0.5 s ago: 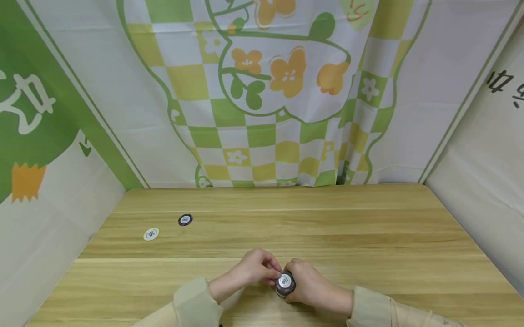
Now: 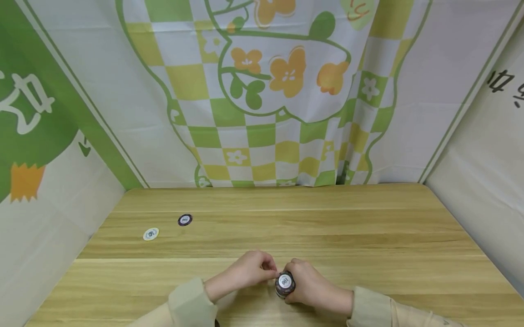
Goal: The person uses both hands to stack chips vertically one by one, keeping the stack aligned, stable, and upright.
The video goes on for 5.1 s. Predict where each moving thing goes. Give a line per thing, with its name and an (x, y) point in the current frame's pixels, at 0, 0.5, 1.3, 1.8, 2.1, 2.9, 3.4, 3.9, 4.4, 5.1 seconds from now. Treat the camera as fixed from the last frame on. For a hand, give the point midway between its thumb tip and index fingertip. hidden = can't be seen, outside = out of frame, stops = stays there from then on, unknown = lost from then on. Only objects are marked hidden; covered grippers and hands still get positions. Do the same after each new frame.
left hand: (269, 272) (255, 267) (221, 249) (202, 234) (192, 228) (167, 219) (157, 220) (151, 227) stops

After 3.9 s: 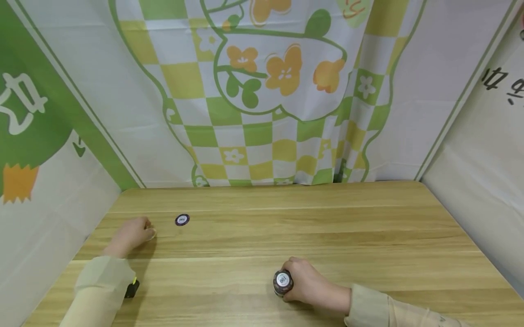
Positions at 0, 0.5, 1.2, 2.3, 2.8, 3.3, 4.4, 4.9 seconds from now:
cream poker chip: (151, 233) (151, 232) (151, 231) (161, 237) (172, 240) (182, 243) (209, 253) (219, 259)
left hand: (148, 227) (148, 228) (148, 229) (160, 233) (170, 237) (180, 240) (206, 249) (217, 255)

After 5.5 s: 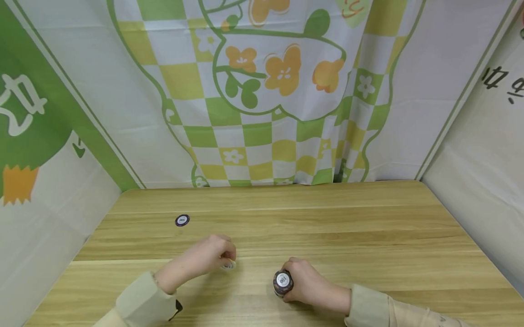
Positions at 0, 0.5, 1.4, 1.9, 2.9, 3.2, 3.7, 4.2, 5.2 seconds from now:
cream poker chip: (228, 264) (233, 267) (255, 265) (263, 271) (275, 277) (279, 277) (281, 278) stops
left hand: (226, 259) (231, 262) (248, 257) (255, 262) (266, 267) (269, 268) (272, 269) (273, 269) (267, 263)

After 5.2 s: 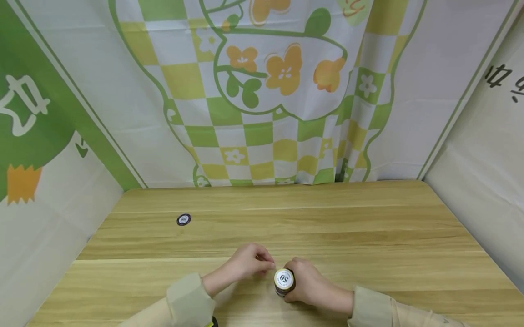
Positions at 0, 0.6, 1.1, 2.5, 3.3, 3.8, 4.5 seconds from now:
left hand: (268, 263) (255, 252) (240, 239) (203, 212) (192, 213) (189, 216) (184, 219)

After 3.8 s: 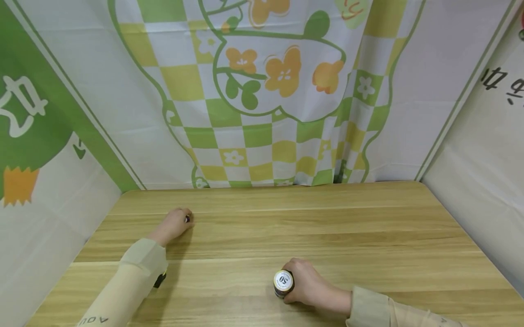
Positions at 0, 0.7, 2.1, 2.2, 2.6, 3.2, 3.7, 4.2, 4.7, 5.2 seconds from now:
purple poker chip: (187, 219) (185, 221) (187, 225) (188, 226) (193, 227) (204, 233) (215, 240) (224, 246) (232, 253) (239, 258)
left hand: (188, 218) (183, 220) (185, 221) (186, 222) (191, 224) (203, 231) (213, 238) (222, 244) (231, 249) (238, 253)

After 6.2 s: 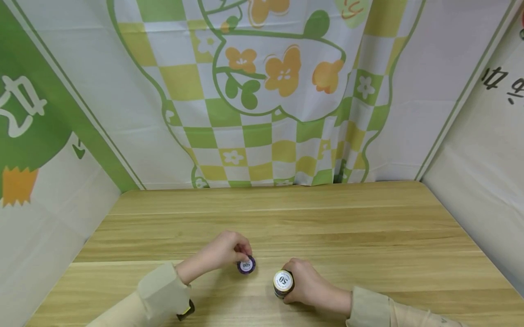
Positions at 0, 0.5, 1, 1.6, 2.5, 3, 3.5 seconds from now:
purple poker chip: (246, 265) (253, 267) (258, 268) (270, 273) (280, 277) stops
left hand: (243, 256) (247, 258) (252, 258) (262, 262) (272, 265) (274, 267) (275, 268)

